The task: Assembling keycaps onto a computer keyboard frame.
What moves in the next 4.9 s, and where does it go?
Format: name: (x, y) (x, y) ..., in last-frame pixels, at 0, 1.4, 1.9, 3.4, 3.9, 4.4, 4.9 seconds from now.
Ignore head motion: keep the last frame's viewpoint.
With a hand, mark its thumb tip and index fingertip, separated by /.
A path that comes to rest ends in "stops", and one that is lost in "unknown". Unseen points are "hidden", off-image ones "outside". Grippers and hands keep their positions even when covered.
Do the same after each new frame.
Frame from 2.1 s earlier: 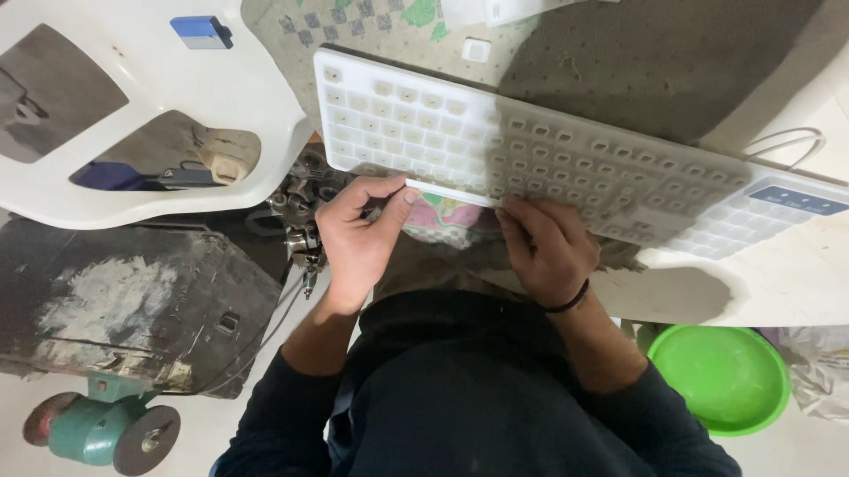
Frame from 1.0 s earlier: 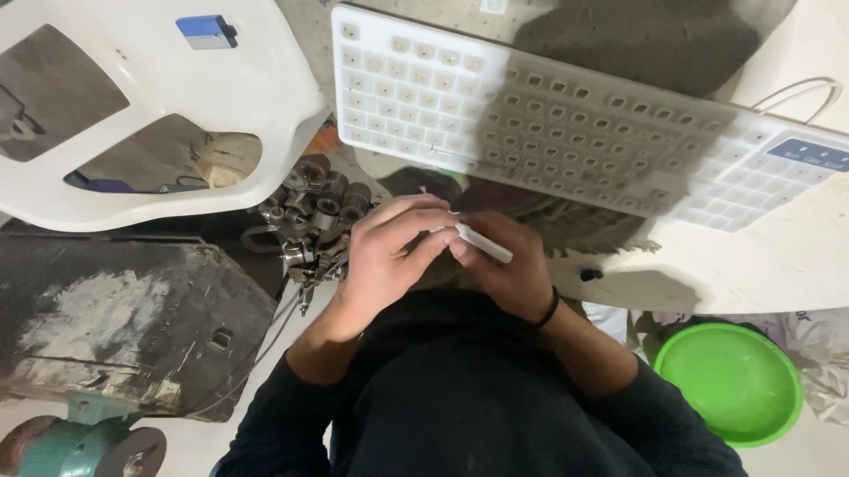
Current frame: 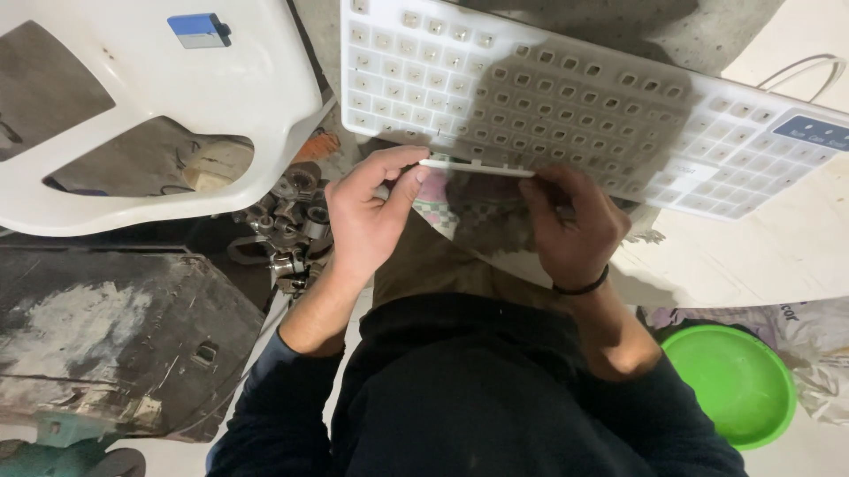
long white spacebar keycap: (478, 168) (486, 152) (485, 150) (490, 143) (493, 135) (499, 132) (510, 133)
left hand: (423, 170)/(419, 152) (433, 141)/(426, 122) (435, 141)/(428, 123) (439, 132)/(435, 125) (443, 126)/(437, 118) (451, 124)/(443, 117) (464, 119)/(454, 103)
right hand: (528, 183)/(546, 171) (533, 173)/(549, 167) (534, 171)/(547, 168) (539, 161)/(549, 164) (537, 150)/(550, 150) (542, 151)/(557, 150) (550, 158)/(569, 157)

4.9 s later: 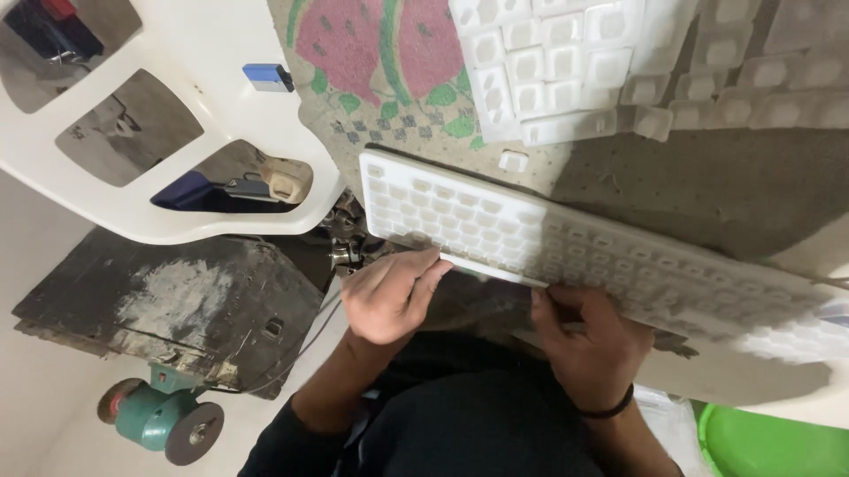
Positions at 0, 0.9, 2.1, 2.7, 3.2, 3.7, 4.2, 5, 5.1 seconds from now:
long white spacebar keycap: (494, 272) (498, 274) (483, 269) (479, 260) (483, 255) (477, 257) (483, 254) (491, 249) (492, 247)
left hand: (445, 260)/(433, 251) (446, 258)/(446, 252) (437, 266)/(436, 264) (446, 263)/(434, 259) (442, 247)/(437, 236) (440, 261)/(433, 255) (444, 250)/(443, 237) (449, 235)/(448, 219) (447, 231)/(445, 213)
right hand: (538, 293)/(559, 293) (535, 292)/(557, 290) (524, 276)/(543, 274) (517, 266)/(536, 260) (520, 262)/(534, 259) (515, 261)/(533, 262) (517, 263)/(534, 260) (512, 272)/(529, 262) (515, 270)/(529, 263)

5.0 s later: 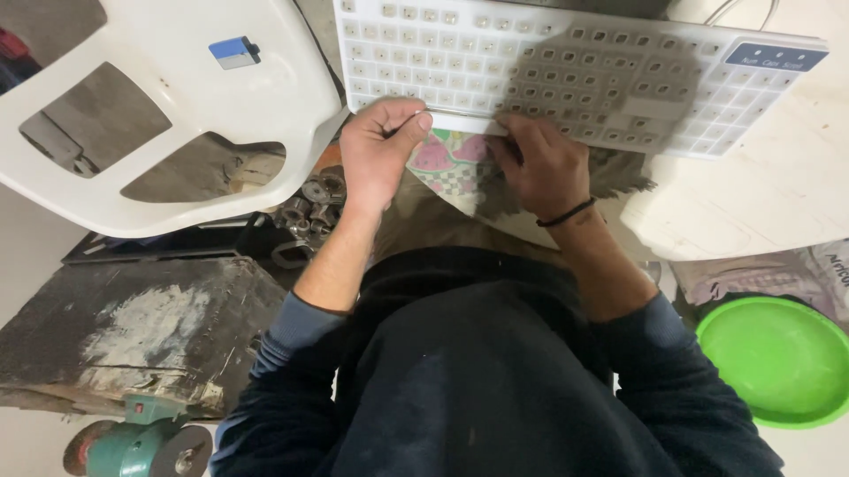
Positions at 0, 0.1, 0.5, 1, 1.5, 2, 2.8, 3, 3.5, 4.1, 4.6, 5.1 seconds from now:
long white spacebar keycap: (467, 123) (467, 122) (461, 120) (462, 120) (462, 118) (460, 116) (453, 132) (452, 132) (449, 134) (449, 141) hidden hidden
left hand: (427, 120)/(423, 107) (425, 119)/(420, 106) (418, 125)/(413, 106) (419, 121)/(412, 105) (421, 129)/(416, 102) (415, 119)/(409, 95) (409, 123)/(410, 131) (407, 125)/(411, 125) (407, 124)/(408, 135) (407, 138)/(404, 120) (399, 148)/(394, 138) (398, 136)/(386, 136)
right hand: (490, 142)/(503, 119) (492, 140)/(502, 118) (493, 138)/(502, 117) (492, 136)/(505, 117) (495, 139)/(505, 122) (503, 135)/(512, 124) (513, 151)/(514, 140) (506, 152)/(511, 140) (505, 148)/(510, 142) (502, 153)/(501, 144) (530, 134)/(526, 142) (512, 152)/(512, 150)

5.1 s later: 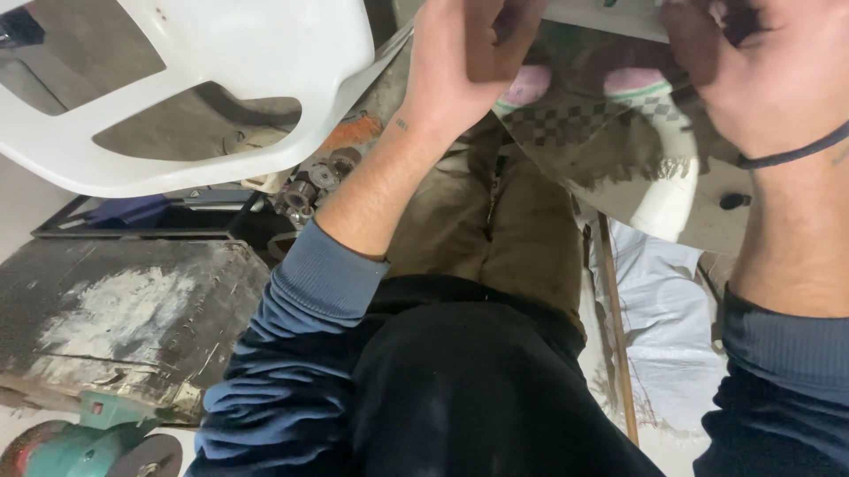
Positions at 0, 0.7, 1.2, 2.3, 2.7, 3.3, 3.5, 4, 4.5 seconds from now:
left hand: (537, 5)/(518, 4) (541, 33)/(526, 2) (536, 32)/(521, 17) (530, 29)/outside (531, 32)/outside (541, 9)/outside (530, 21)/outside (534, 4)/outside (545, 6)/outside
right hand: (705, 34)/(706, 31) (684, 37)/(697, 52) (685, 31)/(702, 55) (698, 45)/(701, 38) (703, 43)/(706, 28) (703, 45)/(701, 32) (705, 46)/(703, 29) (695, 39)/(698, 12) (681, 42)/(680, 17)

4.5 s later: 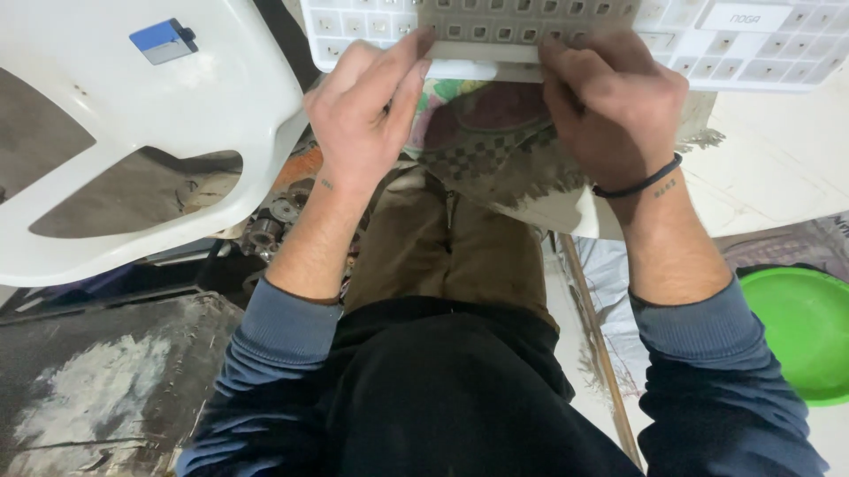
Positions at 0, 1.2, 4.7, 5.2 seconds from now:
left hand: (425, 62)/(424, 31) (425, 59)/(419, 65) unknown

